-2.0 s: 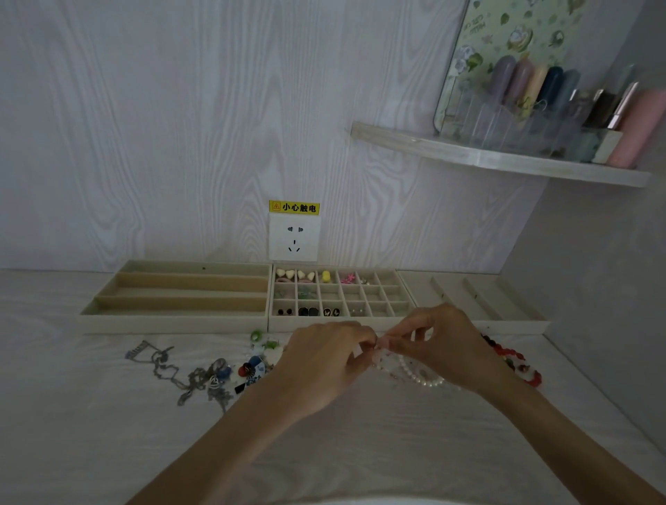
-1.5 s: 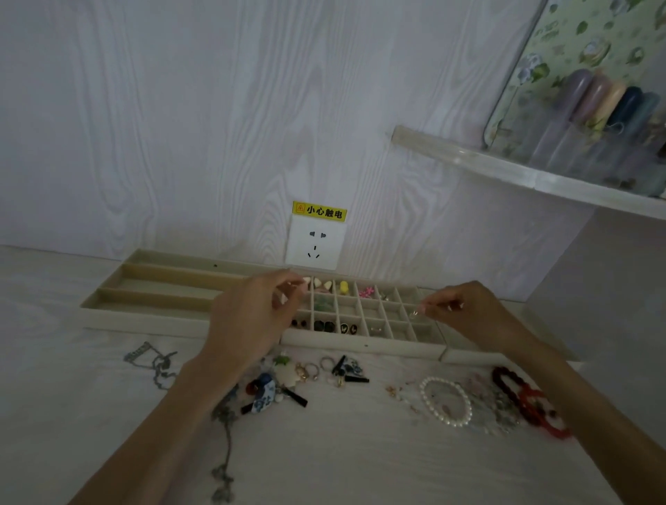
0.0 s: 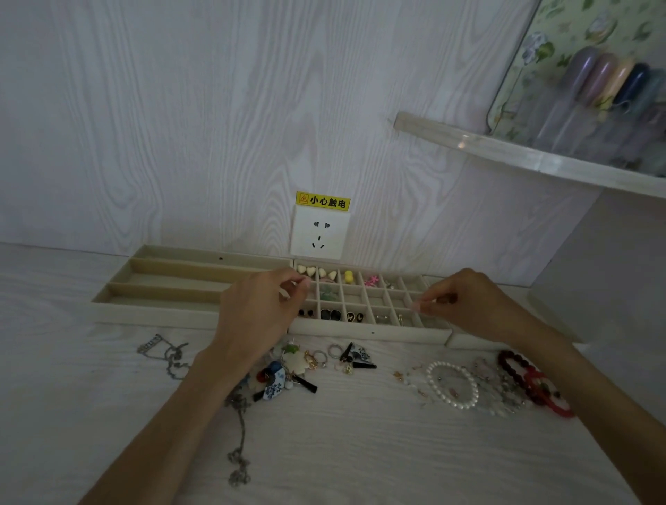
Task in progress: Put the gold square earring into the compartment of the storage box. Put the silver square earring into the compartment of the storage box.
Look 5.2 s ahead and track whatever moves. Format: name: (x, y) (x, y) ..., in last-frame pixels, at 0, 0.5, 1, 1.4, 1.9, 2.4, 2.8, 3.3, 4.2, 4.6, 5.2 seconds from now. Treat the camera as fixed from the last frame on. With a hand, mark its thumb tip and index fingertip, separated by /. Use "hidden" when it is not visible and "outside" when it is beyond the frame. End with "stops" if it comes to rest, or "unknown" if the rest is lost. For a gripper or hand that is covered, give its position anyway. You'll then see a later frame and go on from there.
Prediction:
gold square earring: (347, 368) (333, 367) (368, 362) (373, 370) (386, 375) (429, 311) (410, 319) (408, 319) (406, 321) (405, 321) hidden
left hand: (310, 277)/(310, 276) (325, 358)/(335, 357) (368, 372)/(375, 372) (376, 369)/(391, 380) (398, 376)/(397, 383) (354, 301)/(352, 294) (342, 308)/(342, 304) (347, 312)/(345, 309) (349, 313)/(349, 313) stops
right hand: (410, 305)/(410, 305) (340, 359)/(335, 350) (365, 352)/(359, 365) (371, 350)/(373, 369) (388, 377)/(384, 370) (430, 301)/(428, 299) (407, 312)/(403, 316) (407, 306)/(407, 316) (426, 302)/(396, 314) (429, 300)/(399, 308) (427, 306)/(393, 314)

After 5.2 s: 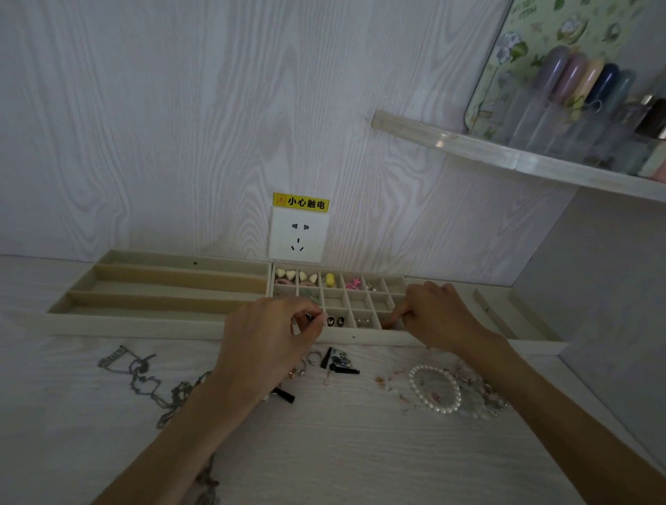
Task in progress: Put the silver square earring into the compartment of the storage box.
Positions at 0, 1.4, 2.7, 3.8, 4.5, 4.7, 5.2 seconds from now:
small silver and pink earring: (405, 400) (405, 400) (391, 333) (342, 290) (336, 294) (335, 300) (335, 300)
left hand: (329, 318)/(328, 318) (326, 315)/(325, 314) (386, 336)/(393, 331) (340, 301)/(338, 295) (324, 280)/(331, 280) (317, 279)/(330, 283) (314, 289)/(340, 298)
right hand: (409, 308)/(375, 317) (428, 338)/(413, 339) (404, 314)/(389, 340) (345, 276)/(349, 284) (336, 282)/(338, 291) (340, 292)/(344, 298) (367, 286)/(352, 292)

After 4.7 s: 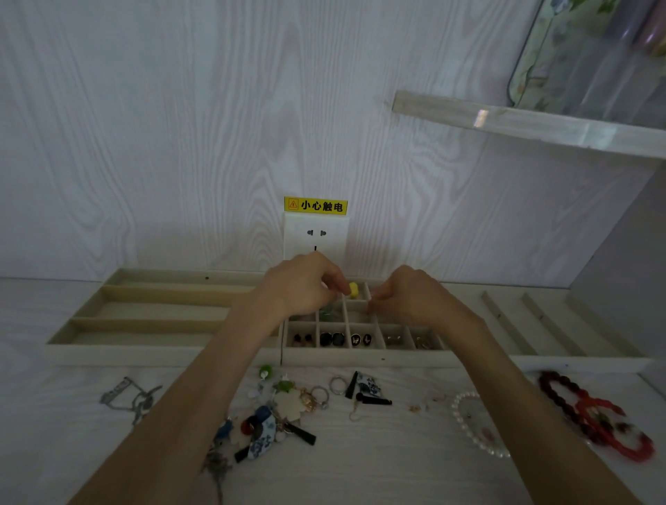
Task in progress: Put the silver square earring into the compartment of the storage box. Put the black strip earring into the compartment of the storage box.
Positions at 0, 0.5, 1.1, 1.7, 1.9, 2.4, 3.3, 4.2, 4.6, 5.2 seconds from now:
small silver and pink earring: (416, 407) (416, 407) (416, 404) (384, 311) (369, 277) (368, 301) (362, 303) (360, 318) hidden hidden
left hand: (338, 292)/(354, 294) (336, 302)/(366, 312) (377, 351)/(401, 348) (360, 324)/(381, 290) (378, 296)/(375, 295) (370, 306)/(369, 301) (361, 288)/(348, 305) (336, 298)/(363, 311) (331, 290)/(356, 300) (336, 291)/(359, 302)
right hand: (365, 305)/(370, 310) (396, 299)/(379, 306) (413, 407)/(405, 394) (389, 312)/(381, 307) (370, 283)/(365, 271) (390, 293)/(383, 279) (373, 298)/(371, 286) (386, 307)/(356, 321) (388, 298)/(361, 316) (382, 301)/(349, 315)

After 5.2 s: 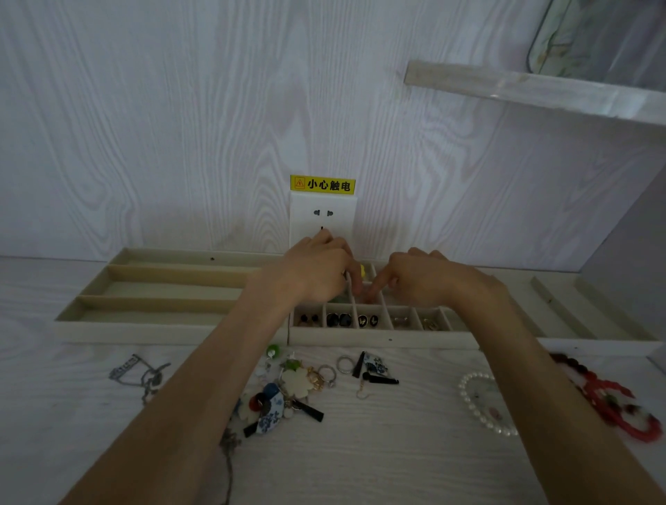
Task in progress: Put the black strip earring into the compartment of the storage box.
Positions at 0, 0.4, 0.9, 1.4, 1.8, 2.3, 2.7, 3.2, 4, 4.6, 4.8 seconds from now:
patterned fan earring with black strips: (272, 412) (272, 412) (272, 412) (272, 412) (288, 388) (326, 301) (391, 275) (411, 342) (418, 321) (403, 262) (405, 261)
left hand: (343, 272)/(365, 283) (342, 272)/(369, 280) (327, 265)/(356, 266) (273, 376)/(295, 371) (292, 429)/(297, 353) (320, 315)/(338, 308) (382, 265)/(389, 286) (417, 318)/(414, 317) (435, 269)/(438, 276) (395, 237)/(403, 233) (395, 240)/(403, 235)
right hand: (389, 282)/(356, 296) (393, 280)/(366, 293) (388, 298)/(368, 301) (295, 425)/(309, 397) (302, 376)/(298, 378) (360, 245)/(364, 264) (446, 288)/(454, 308) (411, 365)/(382, 295) (415, 322)/(395, 297) (403, 259)/(399, 252) (405, 259)/(402, 252)

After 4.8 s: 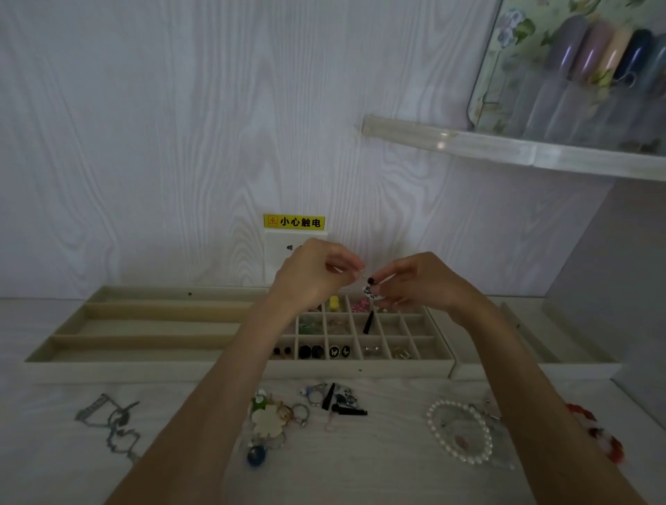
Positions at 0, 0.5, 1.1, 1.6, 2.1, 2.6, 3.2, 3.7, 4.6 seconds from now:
patterned fan earring with black strips: (371, 293) (369, 323) (361, 318) (367, 328) stops
patterned fan earring with black strips: (344, 399) (344, 399) (344, 399) (344, 399) (344, 399) (344, 399) (344, 399) (342, 385) (341, 348)
left hand: (362, 273)/(369, 268) (360, 298)/(365, 293) (356, 296)/(363, 291) (363, 312)/(366, 305) (348, 310)/(367, 312) (341, 307)/(364, 308) (332, 319)/(330, 320) (328, 330)/(341, 344) (343, 314)/(355, 306)
right hand: (372, 291)/(369, 284) (363, 321)/(365, 313) (357, 315)/(359, 307) (376, 311)/(370, 302) (392, 309)/(368, 318) (386, 315)/(365, 322) (335, 391)/(328, 377) (335, 388)/(337, 383) (366, 388)/(357, 353)

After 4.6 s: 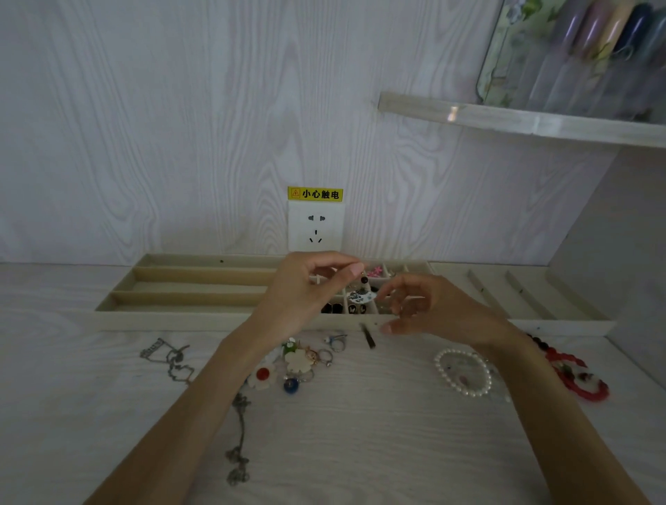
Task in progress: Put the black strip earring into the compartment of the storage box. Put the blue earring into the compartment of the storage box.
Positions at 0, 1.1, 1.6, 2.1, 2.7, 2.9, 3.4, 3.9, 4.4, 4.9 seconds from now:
patterned fan earring with black strips: (361, 297) (384, 256) (379, 285) (381, 288) (380, 288) (381, 288) (381, 289) (379, 288) hidden hidden
left hand: (362, 268)/(373, 261) (378, 233)/(379, 237) (382, 258)/(378, 256) (380, 274)/(379, 269) (358, 267)/(383, 279) (366, 278)/(384, 286) (365, 277)/(379, 282) (351, 269)/(373, 282) (305, 311)/(326, 309) (302, 337)/(318, 321)
right hand: (382, 332)/(374, 304) (389, 252)/(384, 253) (383, 281)/(385, 278) (387, 283)/(387, 277) (426, 272)/(385, 281) (398, 287)/(380, 288) (410, 277)/(380, 279) (425, 266)/(386, 269) (351, 325)/(333, 322) (329, 335)/(323, 330)

